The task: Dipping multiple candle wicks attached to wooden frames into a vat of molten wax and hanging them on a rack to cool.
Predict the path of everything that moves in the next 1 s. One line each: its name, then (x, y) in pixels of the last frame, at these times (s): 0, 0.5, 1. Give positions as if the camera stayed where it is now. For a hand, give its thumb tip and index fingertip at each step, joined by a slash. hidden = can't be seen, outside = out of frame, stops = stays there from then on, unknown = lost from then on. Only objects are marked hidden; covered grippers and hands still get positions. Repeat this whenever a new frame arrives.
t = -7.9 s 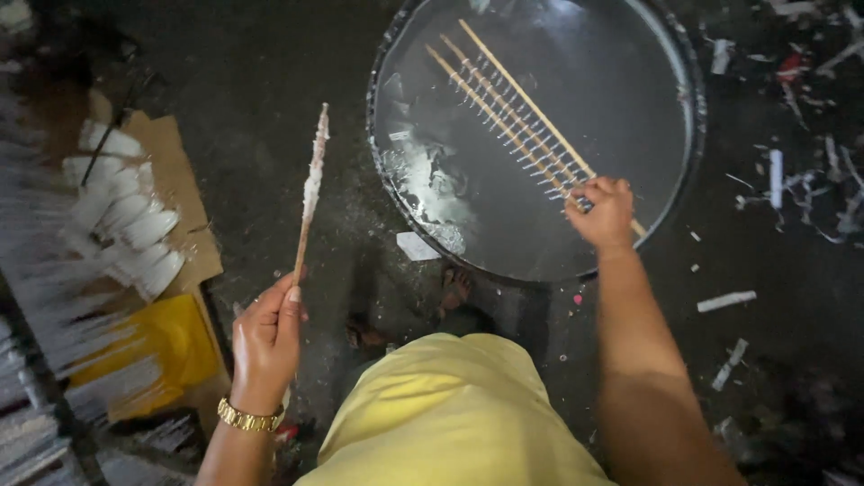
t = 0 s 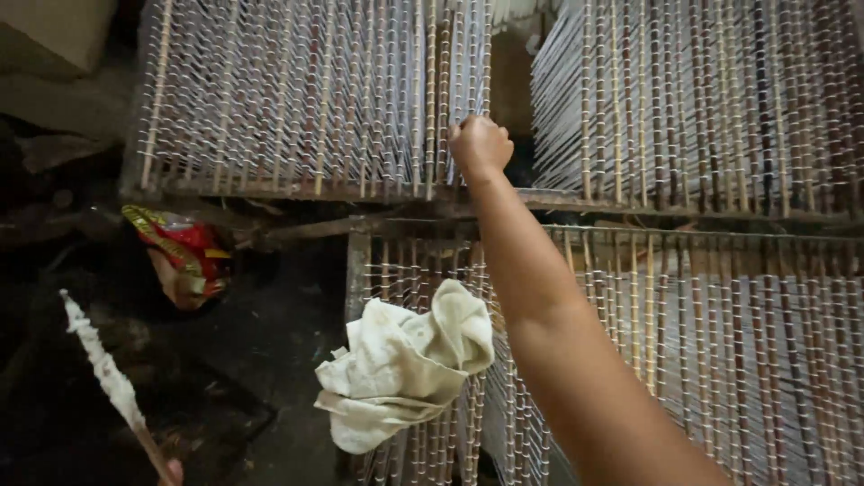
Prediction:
bunch of three wooden rods with wicks: (470, 81) (478, 76) (548, 38)
right hand: (454, 129)/(461, 134) (469, 130)/(480, 131) (564, 38)/(585, 43)

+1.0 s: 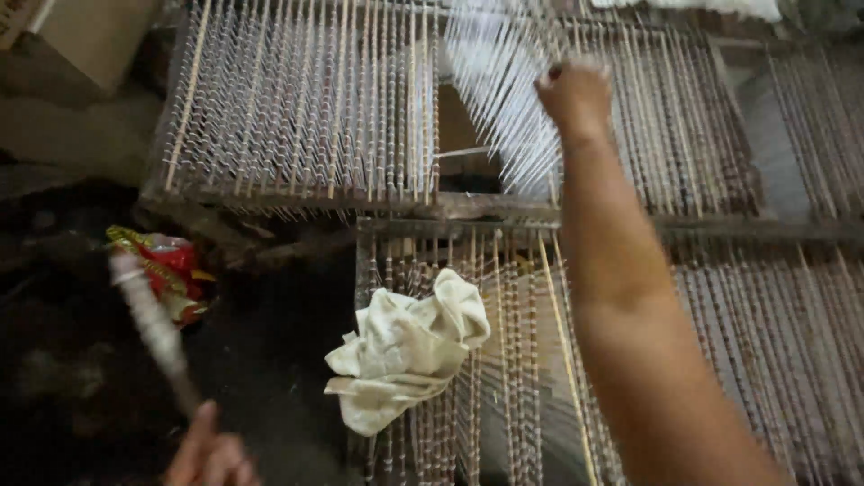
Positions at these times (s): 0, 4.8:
wax-coated wooden stick: (157, 332) outside
left hand: (209, 416)/(205, 475) outside

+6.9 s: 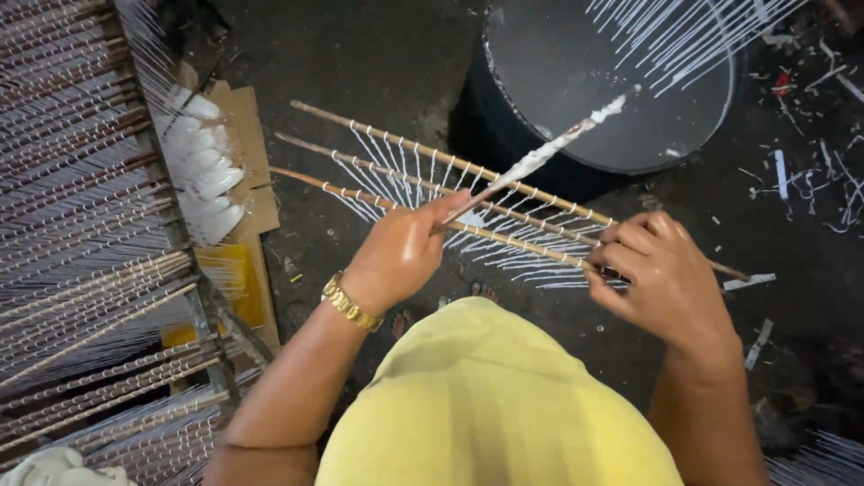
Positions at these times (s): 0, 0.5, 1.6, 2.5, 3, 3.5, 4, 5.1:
wax-coated wooden stick: (533, 159) (554, 191) (395, 95) (530, 195) (576, 134) (441, 117) (419, 233) (422, 237)
bunch of three wooden rods with wicks: (486, 209) (483, 193) (483, 189) (470, 197) (592, 101) outside outside (595, 44)
left hand: (433, 229)/(466, 193) (447, 249)/(472, 199) (341, 209)/(358, 155) (413, 249)/(448, 200) (471, 207)/(524, 153) (447, 163)/(456, 150) (419, 266)/(421, 272) (429, 269)/(430, 266)
right hand: (592, 271)/(597, 263) (593, 258)/(598, 254) (603, 255)/(608, 251) (592, 285)/(603, 286) (707, 173)/(720, 171) (793, 10)/(803, 5) (714, 31)/(725, 24) (636, 99)/(639, 100)

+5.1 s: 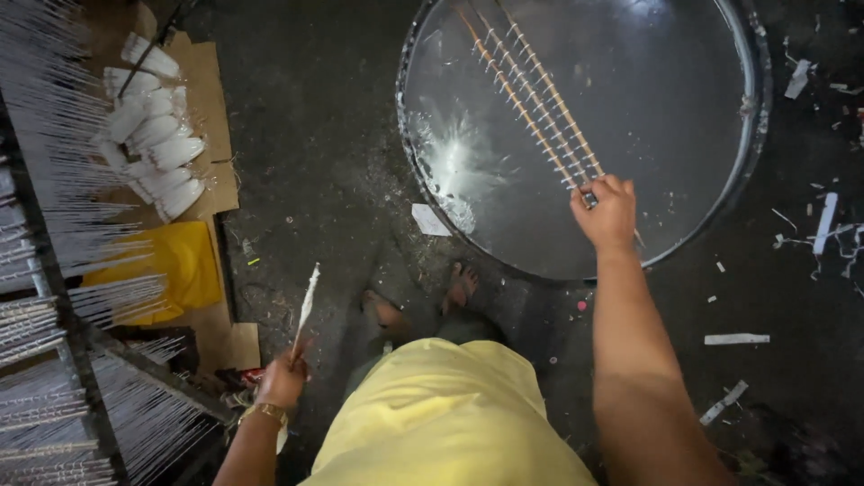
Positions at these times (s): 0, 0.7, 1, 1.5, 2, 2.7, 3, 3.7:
wax-coated wooden stick: (305, 313) (390, 233) (414, 220) (398, 221) (393, 227) (367, 235) (379, 212) (311, 203)
bunch of three wooden rods with wicks: (540, 108) (645, 95) (646, 83) (659, 90) (557, 93) (559, 98) (628, 76) (640, 36)
left hand: (299, 357)/(310, 346) (351, 283)/(368, 266) (376, 267)/(392, 260) (358, 276)/(373, 268) (359, 286)/(370, 274) (331, 295)/(345, 284) (342, 273)/(360, 263) (306, 280)/(321, 262)
right hand: (577, 191)/(582, 192) (738, 158)/(747, 153) (749, 152)/(759, 147) (758, 140)/(771, 139) (601, 184)/(609, 184) (605, 177)/(606, 177) (718, 146)/(727, 146) (737, 110)/(745, 105)

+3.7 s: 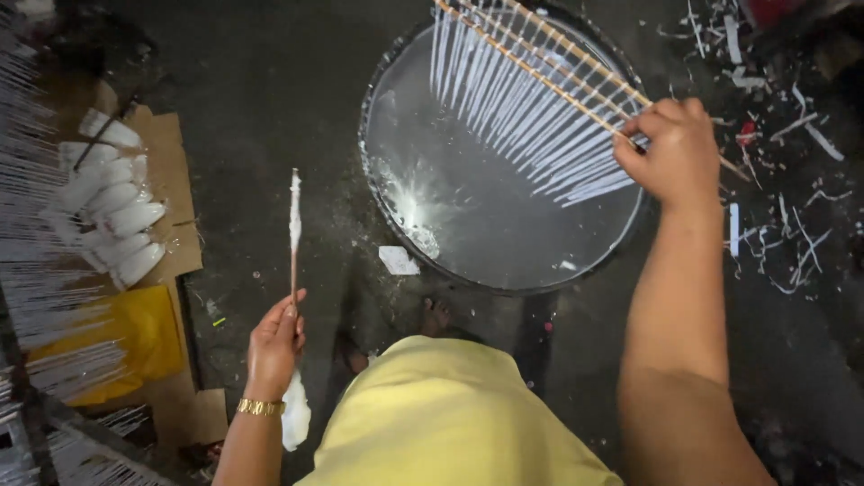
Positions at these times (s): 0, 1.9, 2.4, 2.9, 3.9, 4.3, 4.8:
wax-coated wooden stick: (294, 238) outside outside outside outside outside outside
bunch of three wooden rods with wicks: (547, 88) outside outside outside outside outside outside
left hand: (292, 307)/(305, 291) outside outside outside outside outside outside
right hand: (623, 135)/(629, 131) outside unknown

